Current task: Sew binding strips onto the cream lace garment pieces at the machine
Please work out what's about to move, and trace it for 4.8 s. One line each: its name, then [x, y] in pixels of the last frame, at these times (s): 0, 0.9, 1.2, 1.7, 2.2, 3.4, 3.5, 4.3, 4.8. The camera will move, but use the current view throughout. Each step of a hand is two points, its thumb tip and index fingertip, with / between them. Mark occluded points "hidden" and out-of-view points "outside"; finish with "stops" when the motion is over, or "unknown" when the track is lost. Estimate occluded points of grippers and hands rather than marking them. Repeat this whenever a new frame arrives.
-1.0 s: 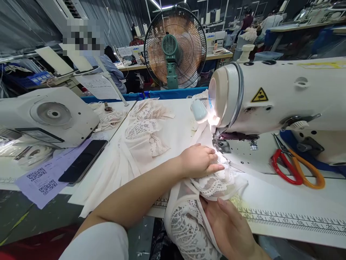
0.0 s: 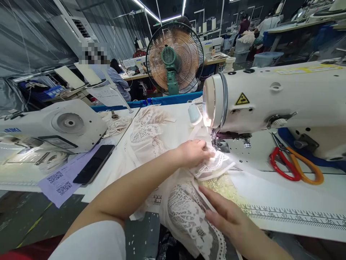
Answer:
cream lace bra piece: [197, 184] [199, 193] [196, 186] [193, 173] [191, 167] [198, 166] [199, 167] [202, 167] [202, 160]
left hand: [205, 163]/[213, 157] [215, 185]/[219, 179] [214, 178]/[220, 174] [206, 160]/[215, 161] [205, 150]/[211, 150] [202, 151]/[206, 149] [200, 155]/[208, 151] [201, 155]/[211, 150] [202, 148]/[203, 148]

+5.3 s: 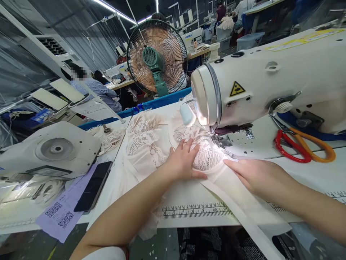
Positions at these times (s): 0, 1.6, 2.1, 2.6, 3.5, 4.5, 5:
cream lace bra piece: [204, 155] hidden [197, 137] [195, 133] [193, 129] [184, 118] [190, 120]

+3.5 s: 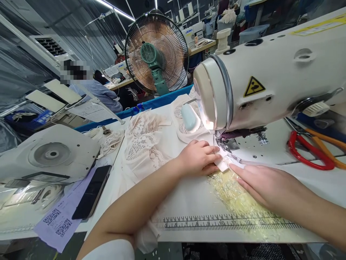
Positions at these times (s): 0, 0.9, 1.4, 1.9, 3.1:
cream lace bra piece: [196, 131] [186, 119] [193, 122] [199, 124] [199, 124]
left hand: [220, 171]/[219, 159] [211, 156]/[208, 150] unknown
right hand: [240, 178]/[230, 168] [243, 177]/[232, 170] [248, 181]/[236, 177] [245, 185]/[234, 176] [246, 183]/[236, 184]

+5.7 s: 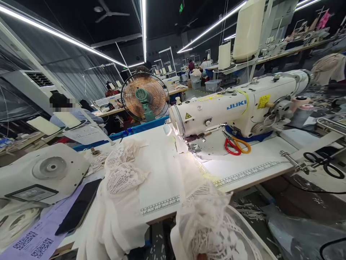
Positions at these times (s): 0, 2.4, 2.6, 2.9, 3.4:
cream lace bra piece: hidden hidden [189, 208] [195, 196] [197, 190]

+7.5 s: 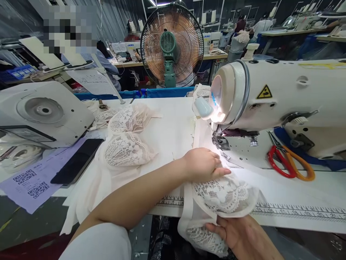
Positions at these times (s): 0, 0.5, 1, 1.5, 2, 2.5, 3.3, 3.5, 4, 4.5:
cream lace bra piece: [214, 208] [202, 190] [199, 183] [197, 181] [191, 182] [193, 192] [193, 171] [192, 166] [189, 157] [188, 157]
left hand: [229, 173]/[218, 169] [227, 169]/[216, 163] [223, 169]/[215, 156] [223, 173]/[215, 153] [205, 164]/[213, 156] [214, 181]/[214, 175] [209, 158]/[215, 160] [207, 153]/[213, 155] [204, 143]/[210, 145] [204, 157]/[207, 157]
right hand: [247, 223]/[227, 206] [226, 192]/[219, 187] [220, 183]/[217, 183] [216, 176]/[215, 179] [232, 185]/[225, 170] [234, 170]/[229, 173] [230, 167]/[222, 164] [231, 167]/[223, 165] [231, 167]/[223, 165] [239, 168]/[230, 166]

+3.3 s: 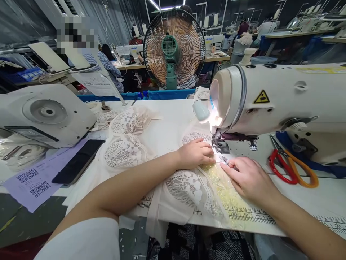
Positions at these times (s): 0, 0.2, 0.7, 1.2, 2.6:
cream lace bra piece: [192, 175] [191, 169] [188, 160] [187, 160] [201, 166]
left hand: [208, 161]/[215, 163] [206, 156]/[213, 158] [203, 146]/[210, 148] [203, 160]/[206, 160] [200, 156]/[208, 152]
right hand: [229, 171]/[221, 168] [230, 171]/[222, 169] [230, 172]/[222, 169] [238, 172]/[229, 170] [224, 171]/[215, 168]

